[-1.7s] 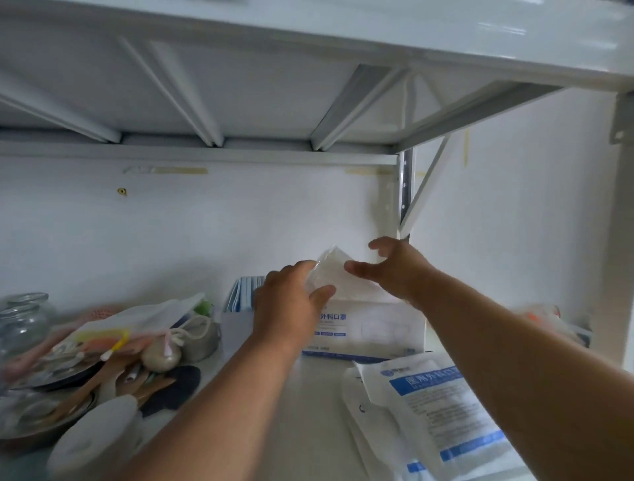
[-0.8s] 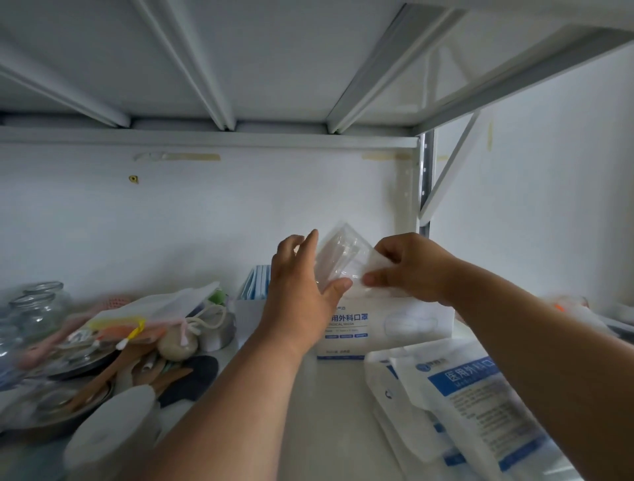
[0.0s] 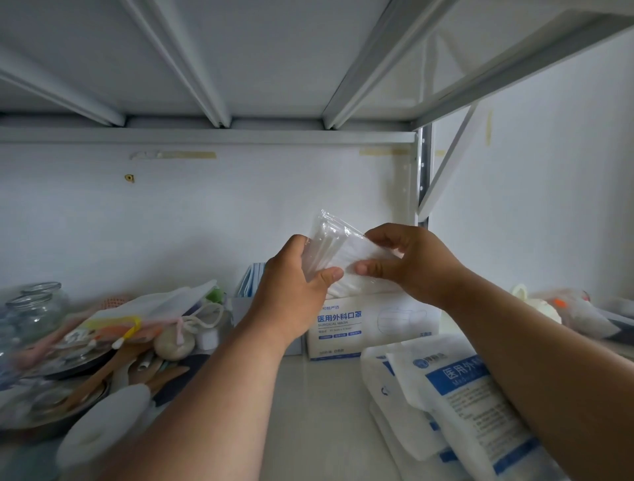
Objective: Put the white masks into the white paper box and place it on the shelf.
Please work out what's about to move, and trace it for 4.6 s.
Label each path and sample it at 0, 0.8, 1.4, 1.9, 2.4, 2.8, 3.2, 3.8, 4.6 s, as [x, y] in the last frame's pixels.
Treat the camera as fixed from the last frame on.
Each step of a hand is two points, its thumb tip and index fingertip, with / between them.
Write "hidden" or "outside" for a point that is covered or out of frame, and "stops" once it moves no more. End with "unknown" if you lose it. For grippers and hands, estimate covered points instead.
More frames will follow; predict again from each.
stack of wrapped white masks: [351, 256] [363, 238] [367, 241] [366, 236] [365, 242] [365, 245] [367, 255] [364, 256] [372, 263]
left hand: [339, 265]/[317, 261] [321, 242]/[319, 239] [328, 249]/[310, 251] [323, 248]/[306, 240] [322, 250]/[306, 244] [322, 250]/[305, 244] [327, 260]/[292, 226] [320, 260]/[290, 223] [334, 266]/[300, 224]
right hand: [353, 269]/[360, 250] [399, 222]/[394, 223] [403, 241]/[413, 221] [404, 243]/[432, 251] [402, 244]/[410, 241] [403, 245]/[409, 236] [403, 251]/[408, 246] [397, 255]/[406, 261] [410, 259]/[415, 262]

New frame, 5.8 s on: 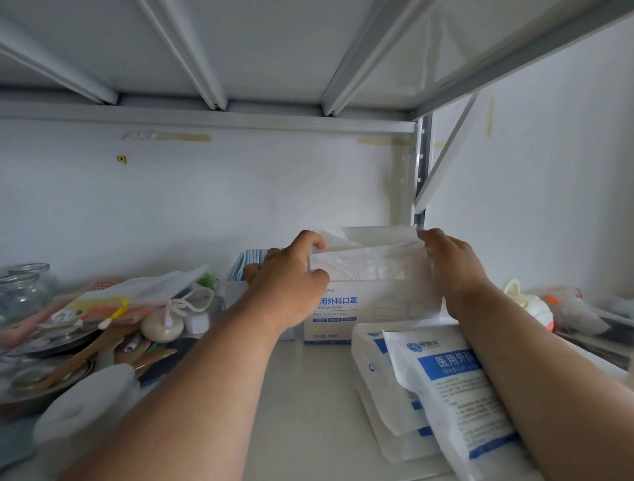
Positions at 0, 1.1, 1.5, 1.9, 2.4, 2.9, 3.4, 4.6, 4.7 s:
left hand: [314, 264]/[324, 242] [329, 262]/[326, 219] [317, 252]/[331, 230] [310, 246]/[313, 250] [321, 252]/[322, 228] [313, 252]/[319, 256] [320, 247]/[323, 258] [317, 255]/[325, 270] [318, 258]/[326, 273]
right hand: [422, 232]/[411, 251] [402, 243]/[407, 248] [408, 238]/[406, 249] [410, 225]/[412, 234] [413, 228]/[409, 239] [409, 231]/[414, 260] [413, 254]/[411, 257] [414, 263]/[411, 268] [409, 266]/[406, 264]

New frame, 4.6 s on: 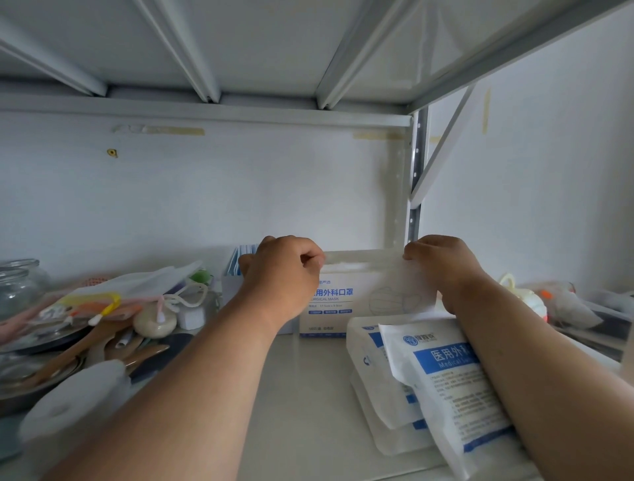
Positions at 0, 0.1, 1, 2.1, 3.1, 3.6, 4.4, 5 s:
stack of wrapped white masks: [365, 261] [365, 261] [364, 264] [354, 253] [358, 254] [369, 255] stops
white paper mask box: [367, 300] [367, 300] [367, 300] [351, 285] [374, 284] stops
pale blue box of blue masks: [232, 283] [232, 283] [232, 283] [259, 258] [313, 301] [316, 293] stops
left hand: [312, 249]/[320, 265] [313, 252]/[321, 267] [326, 258]/[326, 270] [297, 280]/[283, 279] [326, 279]/[314, 281] [329, 287]/[280, 241] [335, 302]/[308, 270] [332, 300]/[306, 272]
right hand: [409, 257]/[407, 263] [405, 261]/[401, 258] [396, 257]/[387, 256] [368, 269]/[381, 256] [371, 269]/[378, 261] [370, 286]/[388, 241] [377, 308]/[384, 283] [377, 309]/[384, 283]

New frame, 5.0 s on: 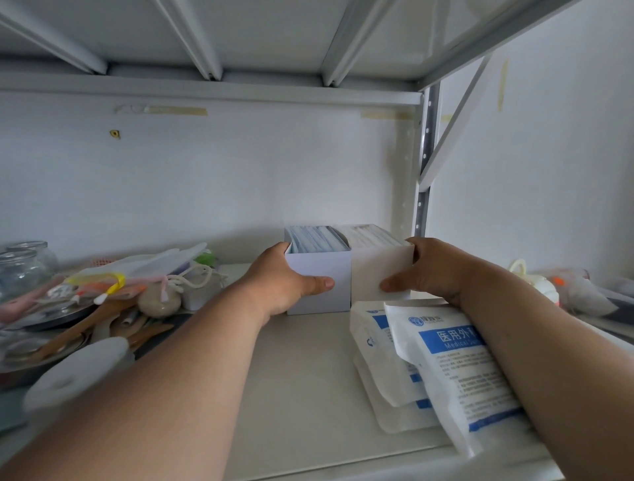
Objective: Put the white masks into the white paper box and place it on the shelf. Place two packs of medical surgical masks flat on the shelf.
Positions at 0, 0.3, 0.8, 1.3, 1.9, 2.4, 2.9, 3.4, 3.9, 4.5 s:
pale blue box of blue masks: [319, 272] [319, 272] [314, 269] [314, 270] [308, 265] stops
stack of surgical mask packs: [443, 368] [443, 368] [443, 368] [443, 368] [467, 394] [456, 391] [403, 389] [337, 358] [353, 346] [352, 354]
left hand: [337, 281]/[311, 254] [335, 283]/[312, 258] [336, 280]/[301, 251] [319, 259]/[277, 229] [502, 413]/[430, 317] [494, 420]/[429, 325] [438, 431]/[387, 325] [344, 442]/[309, 312] [329, 365]/[290, 293] [305, 313]/[268, 280]
right hand: [382, 292]/[390, 266] [383, 292]/[389, 267] [377, 295]/[386, 268] [400, 213]/[419, 201] [450, 206]/[437, 228] [476, 371]/[451, 323] [409, 364]/[405, 323] [357, 326]/[371, 298] [405, 315]/[413, 297] [406, 310]/[430, 299]

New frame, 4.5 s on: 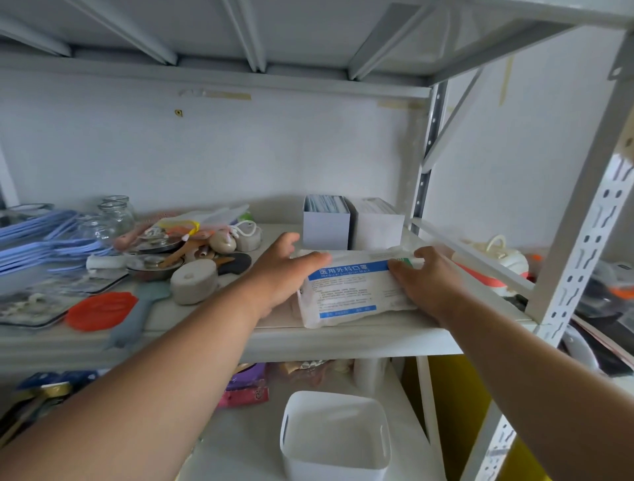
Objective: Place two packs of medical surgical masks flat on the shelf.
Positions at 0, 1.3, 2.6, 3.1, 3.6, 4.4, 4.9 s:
stack of surgical mask packs: [355, 288] [344, 275] [362, 247] [358, 254] [355, 256] stops
left hand: [328, 248]/[303, 230] [308, 272]/[298, 240] [329, 247]/[308, 196] [320, 256]/[304, 223] [320, 261]/[309, 228] [321, 262]/[311, 233] [317, 261]/[306, 228]
right hand: [392, 255]/[411, 252] [380, 262]/[397, 264] [400, 257]/[418, 224] [395, 255]/[403, 235] [396, 264]/[401, 241] [398, 269]/[400, 245] [399, 272]/[399, 239]

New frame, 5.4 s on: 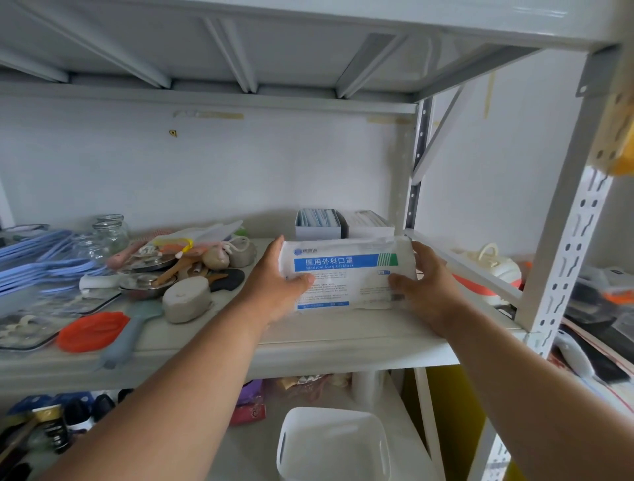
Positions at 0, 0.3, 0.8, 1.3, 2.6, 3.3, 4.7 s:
white paper mask box: [368, 227] [368, 227] [368, 227] [368, 227] [368, 227] [368, 227] [349, 226]
stack of surgical mask packs: [346, 274] [348, 285] [344, 289] [342, 296] [351, 298] [353, 300] [356, 315]
left hand: [311, 274]/[292, 236] [312, 277]/[299, 242] [316, 277]/[307, 248] [310, 275]/[305, 250] [319, 277]/[318, 254] [309, 266]/[307, 249] [306, 231]/[308, 227]
right hand: [390, 275]/[402, 241] [393, 274]/[405, 244] [382, 264]/[403, 244] [371, 276]/[386, 261] [392, 274]/[395, 258] [409, 260]/[409, 260] [378, 234]/[379, 225]

